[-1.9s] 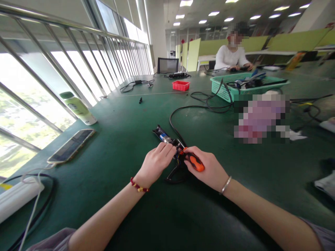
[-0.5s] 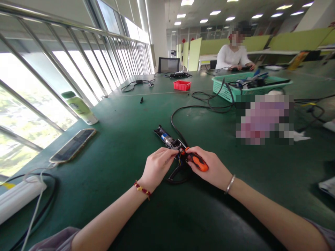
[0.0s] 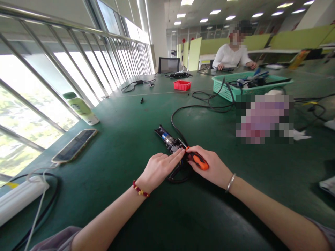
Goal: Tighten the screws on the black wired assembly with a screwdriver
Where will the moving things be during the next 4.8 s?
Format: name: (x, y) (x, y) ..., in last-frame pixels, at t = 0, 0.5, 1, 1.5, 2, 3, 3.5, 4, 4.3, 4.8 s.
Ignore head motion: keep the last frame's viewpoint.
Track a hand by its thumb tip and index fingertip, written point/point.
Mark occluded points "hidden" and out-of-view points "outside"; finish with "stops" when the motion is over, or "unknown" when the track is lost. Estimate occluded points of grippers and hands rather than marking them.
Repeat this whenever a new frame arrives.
orange and black screwdriver: (194, 156) (201, 148) (218, 145) (215, 147) (216, 148) (215, 151) (213, 152) (213, 146) (212, 144) (214, 143)
left hand: (172, 160)/(185, 152) (166, 149)/(170, 136) (171, 153)/(165, 146) (171, 153)/(166, 147) (168, 153)/(167, 147) (168, 152)/(168, 145) (167, 155)/(170, 144) (158, 154)/(155, 145) (160, 153)/(157, 146) (163, 152)/(161, 145)
right hand: (191, 164)/(187, 156) (199, 154)/(194, 147) (213, 145)/(215, 144) (210, 145)/(212, 147) (211, 145)/(212, 147) (212, 149)/(212, 150) (211, 149)/(210, 151) (219, 146)/(215, 140) (220, 148)/(225, 135) (221, 148)/(231, 133)

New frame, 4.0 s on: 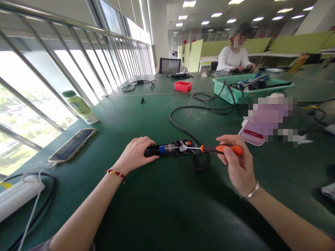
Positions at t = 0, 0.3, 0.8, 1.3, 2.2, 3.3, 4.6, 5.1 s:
black wired assembly with blue band: (169, 149) (169, 148) (171, 148) (172, 147) (172, 146) (172, 146) (169, 135) (168, 133)
orange and black screwdriver: (215, 149) (214, 147) (216, 146) (216, 147) (215, 148) (216, 153) (198, 118) (198, 121)
left hand: (157, 156)/(155, 146) (160, 154)/(157, 147) (163, 154)/(161, 146) (162, 152)/(161, 143) (162, 153)/(161, 144) (162, 153)/(160, 143) (161, 140)/(157, 134) (160, 140)/(157, 134)
right hand: (221, 149)/(217, 143) (222, 151)/(228, 139) (223, 151)/(234, 136) (221, 152)/(228, 137) (220, 153)/(228, 139) (219, 152)/(223, 146) (201, 117)/(205, 112) (200, 123)/(203, 120)

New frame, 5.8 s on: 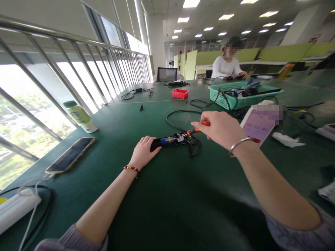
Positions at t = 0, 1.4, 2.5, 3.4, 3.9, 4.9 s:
right hand: (194, 125)/(204, 130) (199, 125)/(193, 125) (196, 130)/(203, 129) (198, 127)/(200, 125) (196, 128)/(198, 126) (191, 131)/(196, 129)

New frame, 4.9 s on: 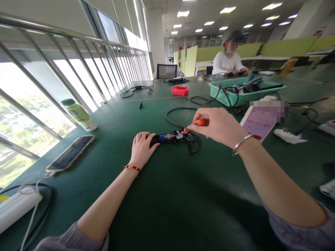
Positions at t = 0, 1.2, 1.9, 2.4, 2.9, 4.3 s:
orange and black screwdriver: (193, 126) (198, 126) (198, 123) (199, 126) stops
right hand: (190, 128)/(196, 126) (198, 123)/(198, 126) (202, 125)/(201, 117) (203, 128)/(206, 123) (204, 128)/(207, 124) (204, 125)/(207, 123)

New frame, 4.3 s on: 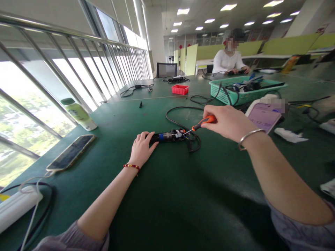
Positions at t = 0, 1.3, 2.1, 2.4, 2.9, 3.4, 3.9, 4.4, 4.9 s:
right hand: (204, 124)/(207, 122) (199, 125)/(206, 127) (198, 127)/(202, 127) (200, 126)/(203, 121) (204, 126)/(204, 123) (204, 128)/(203, 126) (198, 126)/(204, 126) stops

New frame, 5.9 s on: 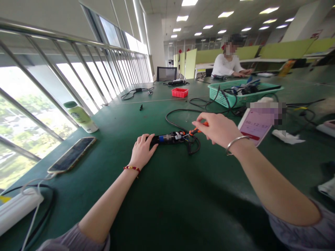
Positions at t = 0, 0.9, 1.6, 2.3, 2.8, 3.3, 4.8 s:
black wired assembly with blue band: (166, 139) (165, 139) (167, 138) (121, 145) (102, 147) (106, 142) (176, 139)
orange and black screwdriver: (197, 129) (191, 131) (180, 178) (180, 179) (181, 176) (176, 167) (198, 138)
left hand: (157, 144)/(155, 135) (156, 144)/(155, 135) (169, 139)/(166, 129) (127, 146)/(122, 147) (111, 142)/(104, 142) (113, 140)/(106, 139) (127, 143)/(126, 144)
right hand: (195, 123)/(198, 125) (189, 133)/(188, 129) (179, 195)/(178, 186) (181, 195)/(179, 187) (182, 192)/(179, 184) (181, 176)/(174, 173) (198, 149)/(193, 142)

